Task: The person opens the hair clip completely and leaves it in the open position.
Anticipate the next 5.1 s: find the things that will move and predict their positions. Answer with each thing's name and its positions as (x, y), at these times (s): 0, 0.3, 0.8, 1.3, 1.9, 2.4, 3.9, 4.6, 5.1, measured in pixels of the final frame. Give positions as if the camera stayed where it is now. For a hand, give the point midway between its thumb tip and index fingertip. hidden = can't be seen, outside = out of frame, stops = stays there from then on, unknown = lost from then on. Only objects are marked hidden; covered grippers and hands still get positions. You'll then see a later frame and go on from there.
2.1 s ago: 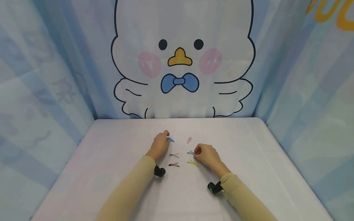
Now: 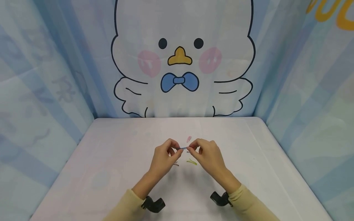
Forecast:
light blue snap hair clip: (184, 148) (184, 148) (185, 146) (184, 143) (185, 143) (182, 141) (176, 146) stops
left hand: (182, 149) (182, 148) (182, 147) (181, 145) (182, 144) (178, 143) (173, 146) stops
right hand: (190, 148) (191, 148) (191, 147) (192, 147) (193, 146) (193, 149) (197, 145) (194, 141) (195, 144)

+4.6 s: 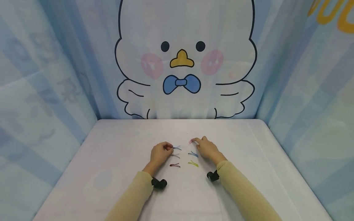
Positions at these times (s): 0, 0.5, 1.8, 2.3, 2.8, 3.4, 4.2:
pink snap hair clip: (191, 141) (193, 147) (192, 156) (196, 160) (198, 163) (198, 163) (198, 157)
left hand: (173, 148) (173, 148) (188, 154) (195, 160) (194, 161) (195, 161) (192, 160)
right hand: (195, 142) (196, 145) (200, 157) (202, 160) (205, 162) (205, 162) (204, 159)

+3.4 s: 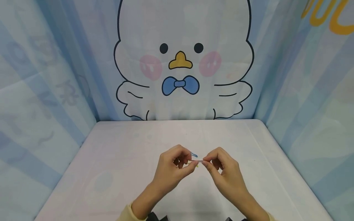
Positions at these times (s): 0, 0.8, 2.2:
pink snap hair clip: (199, 161) (197, 156) (193, 147)
left hand: (195, 160) (192, 160) (186, 163)
right hand: (205, 161) (204, 158) (197, 146)

